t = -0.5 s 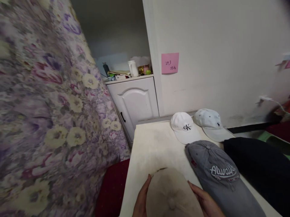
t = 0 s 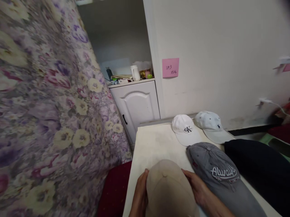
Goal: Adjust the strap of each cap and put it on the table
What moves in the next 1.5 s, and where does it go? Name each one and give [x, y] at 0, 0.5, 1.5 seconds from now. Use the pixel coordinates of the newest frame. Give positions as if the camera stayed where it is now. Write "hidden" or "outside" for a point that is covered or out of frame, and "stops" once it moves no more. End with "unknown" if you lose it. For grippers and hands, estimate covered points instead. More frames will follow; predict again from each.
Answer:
beige baseball cap: [170, 190] [170, 191] [172, 197]

